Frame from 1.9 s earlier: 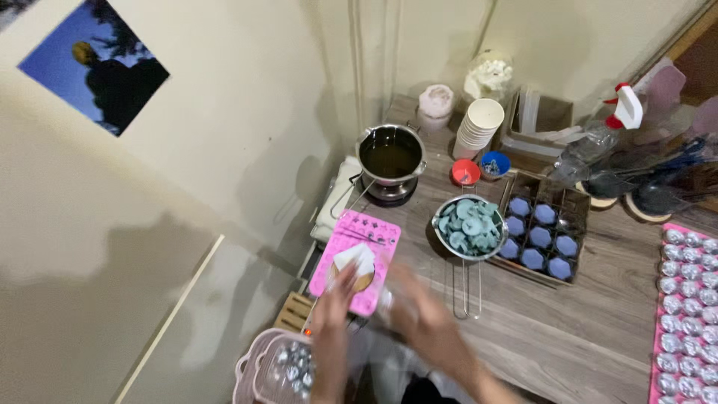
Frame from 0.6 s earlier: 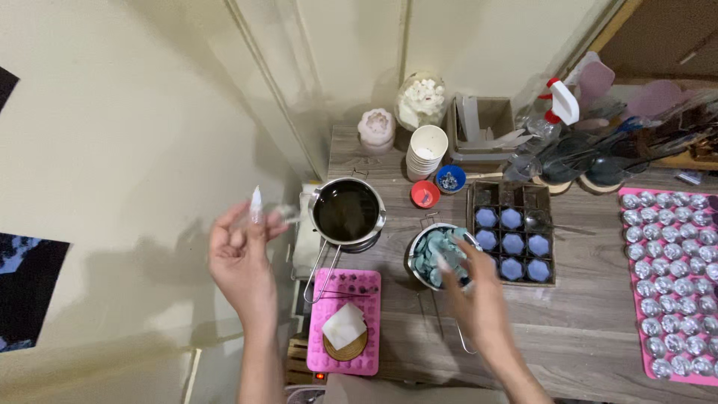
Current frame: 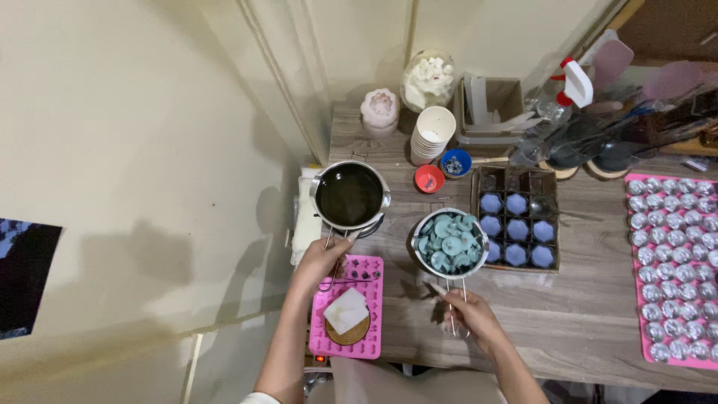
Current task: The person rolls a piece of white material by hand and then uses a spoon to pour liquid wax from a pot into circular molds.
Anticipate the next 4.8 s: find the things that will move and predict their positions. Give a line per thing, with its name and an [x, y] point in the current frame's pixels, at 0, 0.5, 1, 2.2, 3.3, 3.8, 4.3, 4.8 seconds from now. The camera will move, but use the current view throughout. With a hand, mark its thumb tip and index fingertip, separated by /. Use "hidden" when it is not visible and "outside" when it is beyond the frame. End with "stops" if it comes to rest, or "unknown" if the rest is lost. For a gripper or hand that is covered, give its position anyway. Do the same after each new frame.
steel pot of dark melted wax: [350, 196] [316, 196] [254, 208] [388, 233] [426, 228] [425, 230] [430, 227] [406, 212]
steel pot of teal wax pieces: [451, 244] [428, 222] [363, 179] [568, 226] stops
small metal spoon: [570, 214] [570, 214] [570, 214] [570, 214] [646, 223] outside [590, 262] hidden
left hand: [349, 241]/[348, 251] [326, 254]/[323, 264] [276, 270]/[272, 287] [431, 283]/[424, 294] [460, 300]/[450, 291] [463, 284]/[456, 288] [482, 290]/[480, 295] [488, 281]/[486, 289]
right hand: [446, 294]/[443, 301] [438, 279]/[441, 295] [361, 229]/[367, 242] [497, 350]/[498, 340] [627, 221]/[626, 218] [650, 256]/[643, 254] [557, 243]/[548, 239] [528, 238]/[521, 233]

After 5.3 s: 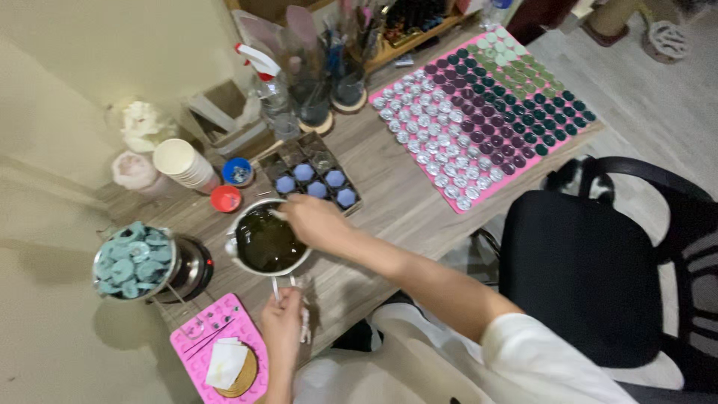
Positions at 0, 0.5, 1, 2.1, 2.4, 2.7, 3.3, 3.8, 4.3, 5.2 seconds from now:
steel pot of dark melted wax: [269, 238] [368, 211] [378, 206] [368, 204] [360, 175] [366, 151] [358, 188] [365, 159] [384, 146] [390, 151]
left hand: [296, 294]/[298, 299] [381, 266]/[384, 273] [394, 259]/[395, 269] [401, 258]/[404, 263] [394, 240]/[395, 243] [388, 204]/[390, 222] [388, 236]/[391, 250] [396, 214]/[401, 228] [410, 198]/[413, 204] [413, 201]/[419, 208]
right hand: [287, 217]/[286, 217] [379, 217]/[368, 210] [419, 217]/[411, 210] [408, 186]/[391, 182] [411, 152]/[393, 150] [398, 143]/[383, 138] [406, 164]/[388, 164] [401, 136]/[388, 136] [410, 115]/[404, 117] [415, 155]/[404, 152]

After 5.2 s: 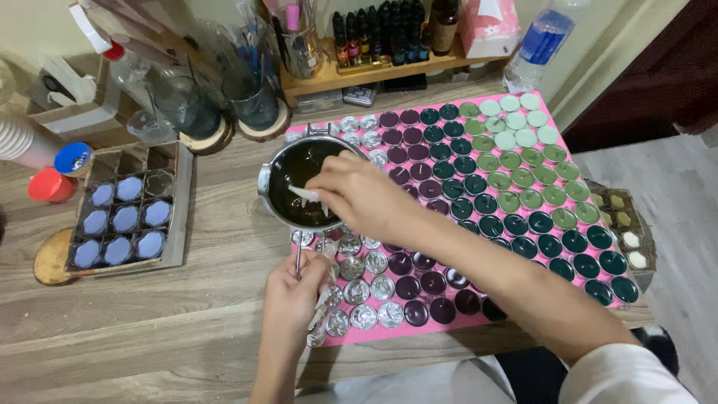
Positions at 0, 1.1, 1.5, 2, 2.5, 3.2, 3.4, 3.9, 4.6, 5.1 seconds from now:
steel pot of dark melted wax: [315, 183] [305, 166] [320, 163] [311, 155] [313, 160] [313, 161] [313, 163] [317, 158] [314, 145] [325, 135]
left hand: [325, 257]/[329, 269] [320, 237]/[323, 249] [333, 229]/[336, 241] [327, 224]/[330, 236] [329, 231]/[327, 239] [327, 232]/[327, 244] [328, 231]/[327, 242] [328, 229]/[329, 242] [325, 213]/[326, 224] [335, 195]/[336, 207]
right hand: [317, 196]/[308, 188] [329, 147]/[326, 145] [323, 140]/[319, 135] [318, 158]/[308, 152] [330, 157]/[324, 157] [318, 161]/[313, 157] [314, 151]/[306, 145] [322, 142]/[316, 141] [381, 93]/[370, 103] [392, 99]/[382, 110]

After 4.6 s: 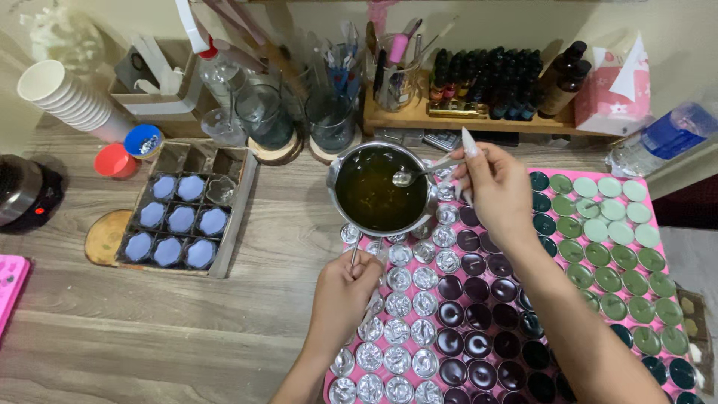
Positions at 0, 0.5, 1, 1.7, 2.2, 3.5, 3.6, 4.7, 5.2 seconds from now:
steel pot of dark melted wax: [381, 189] [393, 178] [390, 177] [385, 177] [384, 177] [398, 170] [399, 169] [387, 172] [394, 171]
small metal spoon: [424, 173] [425, 171] [447, 161] [470, 166] [465, 166] [440, 167] [445, 163] [470, 148] [430, 173]
left hand: [378, 266]/[376, 279] [390, 246]/[388, 259] [388, 242]/[388, 255] [383, 243]/[380, 257] [380, 246]/[380, 258] [395, 235]/[393, 248] [394, 235]/[393, 248] [387, 234]/[383, 248] [391, 236]/[390, 249]
right hand: [470, 150]/[453, 156] [472, 152]/[457, 159] [500, 143]/[483, 150] [509, 152]/[495, 158] [488, 163]/[485, 157] [488, 151]/[473, 157] [497, 148]/[480, 154] [515, 136]/[496, 140] [474, 153]/[459, 161]

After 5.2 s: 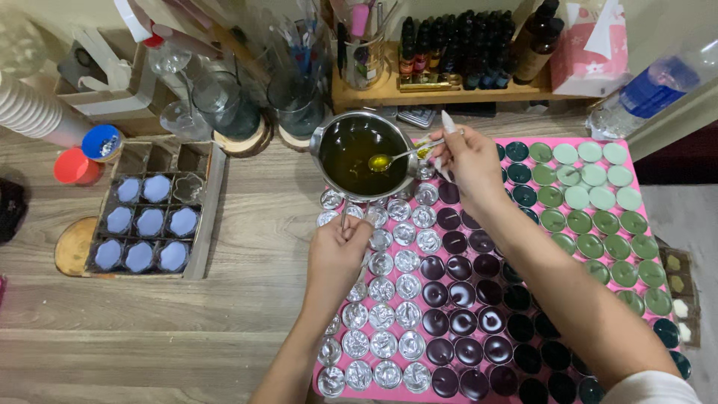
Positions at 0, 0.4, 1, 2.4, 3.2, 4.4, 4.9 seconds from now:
small metal spoon: [404, 154] [426, 134] [449, 135] [447, 130] [454, 136] [435, 143] [452, 159]
right hand: [448, 128]/[433, 138] [480, 116]/[463, 123] [486, 121]/[476, 127] [498, 111]/[483, 119] [493, 117]/[480, 124] [487, 121]/[472, 130] [497, 139]/[482, 148]

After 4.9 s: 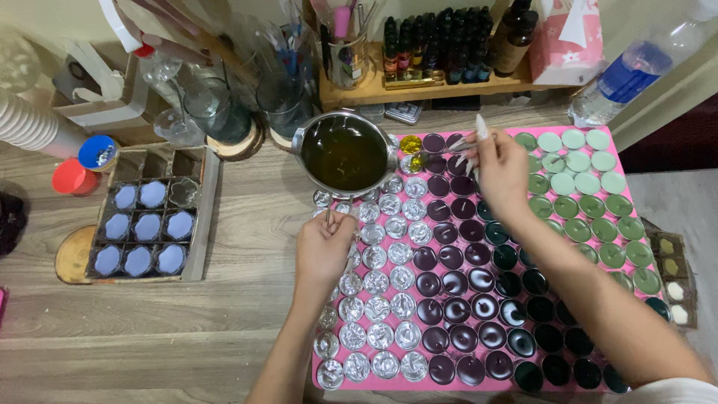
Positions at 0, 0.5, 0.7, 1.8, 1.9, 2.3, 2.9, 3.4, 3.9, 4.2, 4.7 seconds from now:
small metal spoon: [440, 154] [415, 134] [401, 151] [443, 153] [441, 154] [408, 148] [417, 142] [443, 151] [408, 142] [399, 155] [434, 140]
right hand: [482, 132]/[468, 141] [462, 105]/[445, 116] [434, 123]/[421, 135] [478, 141]/[466, 145] [476, 140]/[465, 144] [450, 123]/[435, 132] [467, 121]/[452, 129] [480, 136]/[469, 142] [451, 119]/[437, 126] [437, 132]/[423, 140] [483, 118]/[466, 128]

